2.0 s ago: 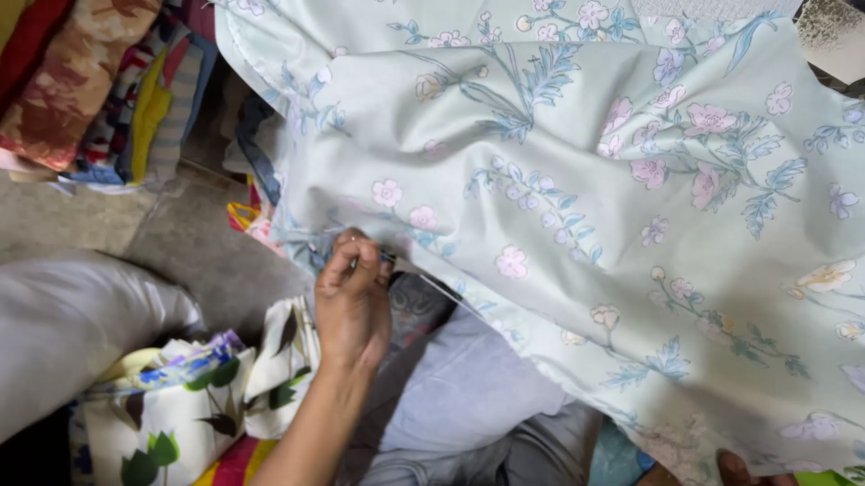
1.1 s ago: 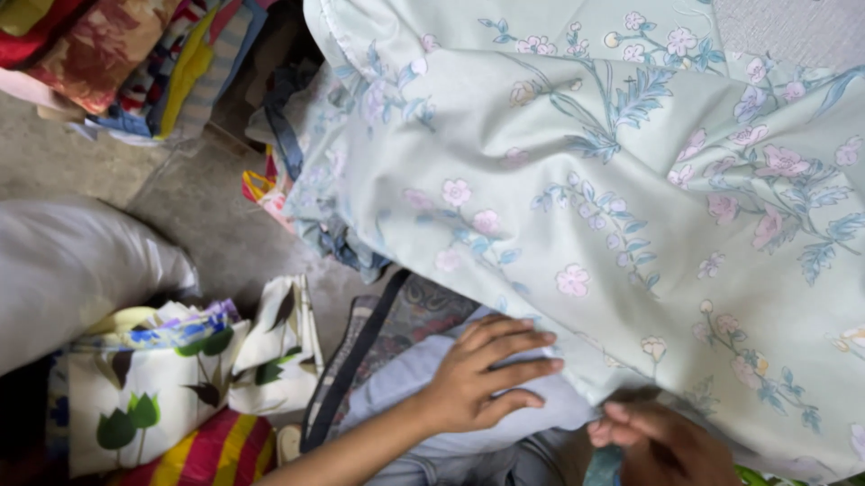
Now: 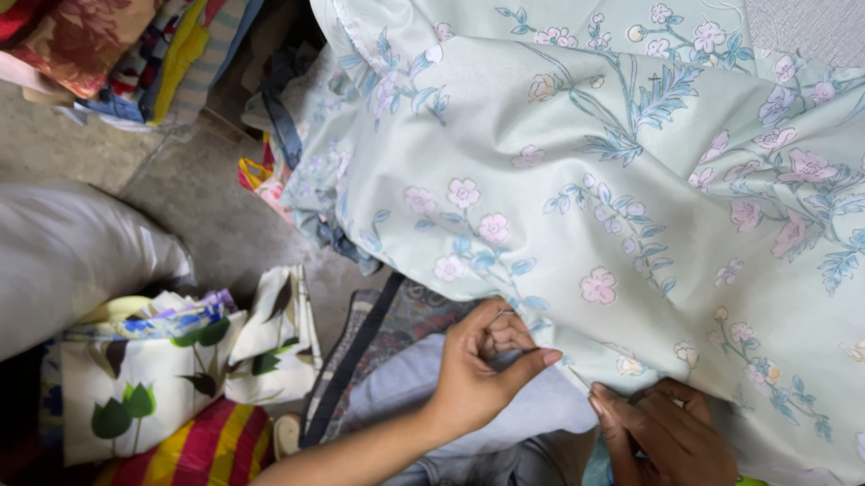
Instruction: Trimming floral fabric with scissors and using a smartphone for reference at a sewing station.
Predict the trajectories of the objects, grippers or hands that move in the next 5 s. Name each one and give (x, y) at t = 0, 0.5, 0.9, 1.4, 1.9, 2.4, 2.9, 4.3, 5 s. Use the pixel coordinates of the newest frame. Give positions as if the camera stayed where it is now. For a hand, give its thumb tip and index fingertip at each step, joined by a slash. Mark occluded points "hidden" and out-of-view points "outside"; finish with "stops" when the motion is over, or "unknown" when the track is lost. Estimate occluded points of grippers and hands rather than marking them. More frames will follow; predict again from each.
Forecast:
left hand: (558, 356)/(520, 341) (559, 362)/(515, 350) (550, 360)/(516, 351) (543, 362)/(516, 320) (547, 374)/(523, 318) (552, 373)/(545, 353) (536, 358)/(521, 351) (541, 354)/(553, 355) (447, 321)/(469, 316)
right hand: (599, 395)/(596, 394) (594, 391)/(591, 393) (579, 381)/(586, 380) (594, 398)/(583, 388) (594, 408)/(583, 402) (587, 403)/(580, 403) (576, 400)/(576, 394) (697, 423)/(685, 419) unknown

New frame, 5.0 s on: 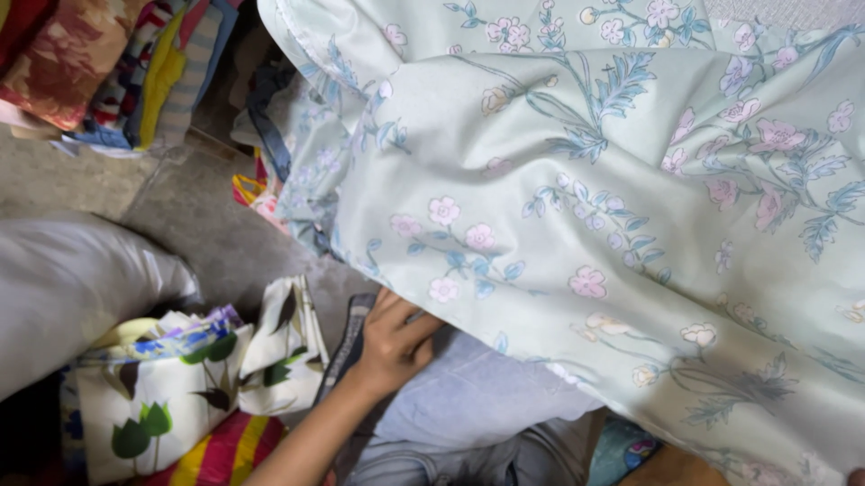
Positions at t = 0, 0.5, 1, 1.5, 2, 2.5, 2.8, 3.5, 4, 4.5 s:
left hand: (421, 323)/(445, 317) (471, 425)/(485, 417) (491, 401)/(518, 385) (518, 393)/(530, 390) (394, 377)/(377, 366) (532, 379)/(538, 353) (538, 395)/(543, 360) (536, 403)/(537, 362) (518, 390)/(527, 364) (509, 389)/(527, 368)

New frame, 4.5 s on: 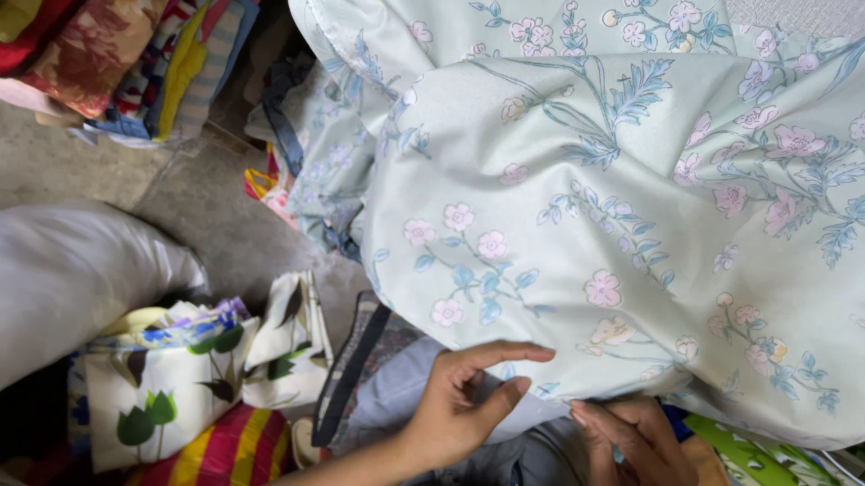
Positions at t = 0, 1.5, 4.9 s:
pale green floral fabric: (622, 186) (617, 185) (647, 172)
left hand: (530, 380)/(549, 358) (532, 384)/(541, 359) (563, 313)/(554, 251)
right hand: (587, 408)/(574, 405) (580, 396)/(571, 407) outside

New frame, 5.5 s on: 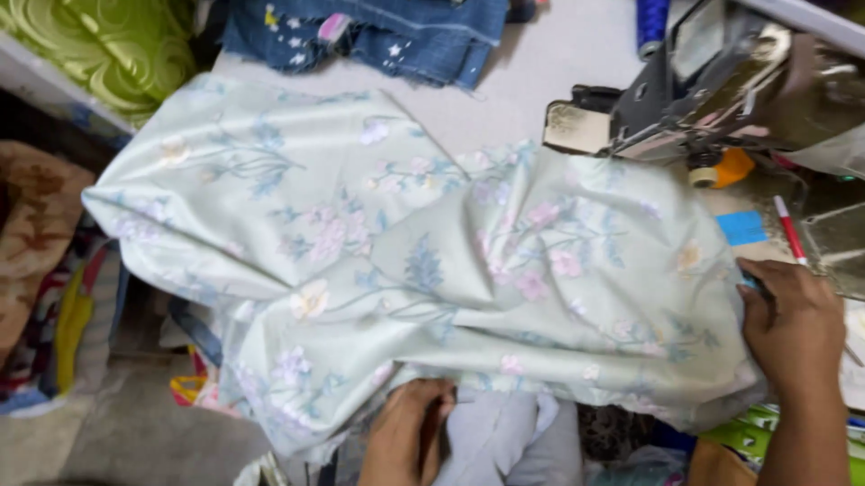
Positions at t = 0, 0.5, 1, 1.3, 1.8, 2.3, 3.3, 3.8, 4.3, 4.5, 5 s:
light blue thread snips: (750, 283) (713, 332) (677, 380) (533, 414) (546, 418) (680, 306) stops
thin steel sewing needle: hidden (473, 417) (463, 417) (461, 424) (463, 436) (497, 443) outside hidden hidden hidden hidden
left hand: (441, 408)/(448, 392) (445, 428)/(471, 426) (442, 433)/(462, 424) (446, 446)/(457, 435) (444, 452)/(453, 443) (453, 437)/(469, 443) (442, 391)/(465, 362) (429, 388)/(472, 343) (426, 466)/(428, 459) (452, 442)/(458, 411) (470, 437)/(467, 439)

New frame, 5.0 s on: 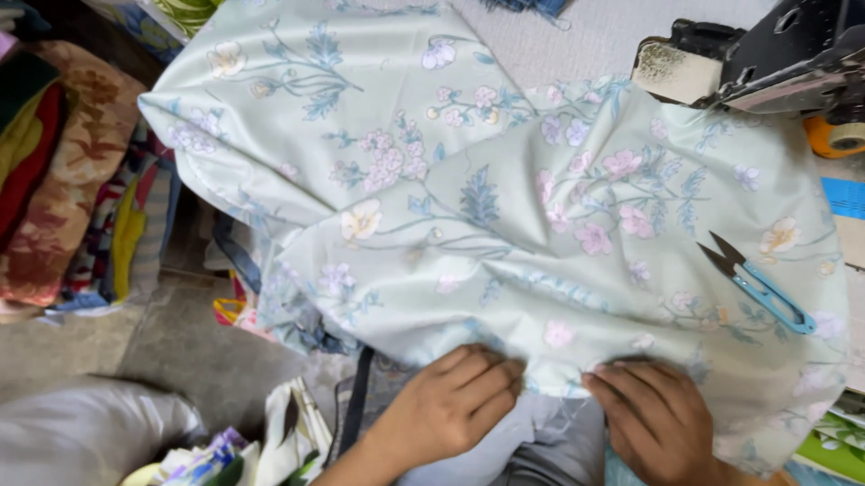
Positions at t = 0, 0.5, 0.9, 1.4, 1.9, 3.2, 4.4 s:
left hand: (520, 391)/(515, 392) (519, 388)/(515, 383) (512, 389)/(517, 390) (528, 381)/(531, 381) (516, 384)/(526, 368) (537, 326)/(526, 349) (517, 349)/(533, 361)
right hand: (600, 395)/(588, 380) (540, 399)/(535, 384) (532, 391)/(530, 382) (554, 383)/(551, 380) (553, 391)/(549, 376) (559, 373)/(564, 365) (535, 395)/(531, 391)

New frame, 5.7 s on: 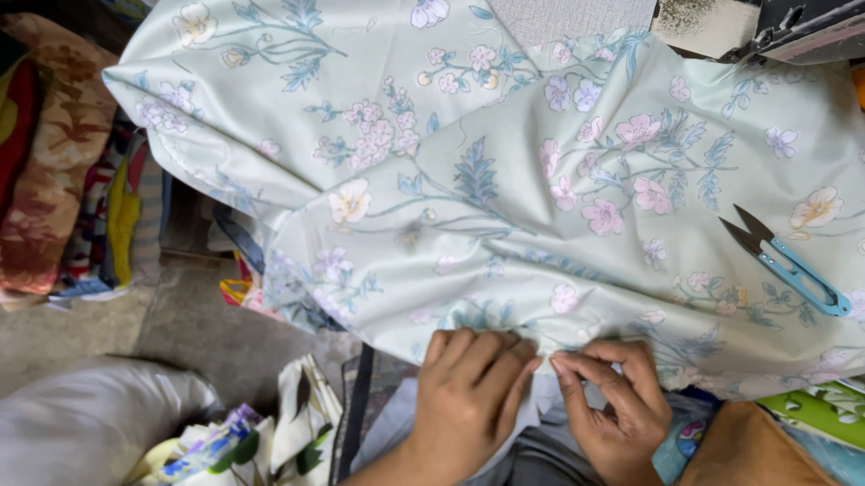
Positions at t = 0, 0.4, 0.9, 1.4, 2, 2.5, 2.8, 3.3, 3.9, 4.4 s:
left hand: (535, 360)/(530, 347) (542, 356)/(546, 341) (538, 353)/(538, 339) (532, 354)/(532, 340) (525, 355)/(533, 348) (519, 367)/(532, 362) (522, 359)/(528, 353) (521, 370)/(527, 371) (509, 391)/(518, 395) (497, 384)/(513, 382)
right hand: (555, 359)/(563, 352) (560, 358)/(562, 350) (563, 356)/(579, 357) (553, 351)/(561, 345) (548, 355)/(550, 344) (560, 350)/(555, 348) (557, 360)/(564, 343) (557, 398)/(586, 367) (543, 413)/(545, 402) (549, 406)/(554, 401)

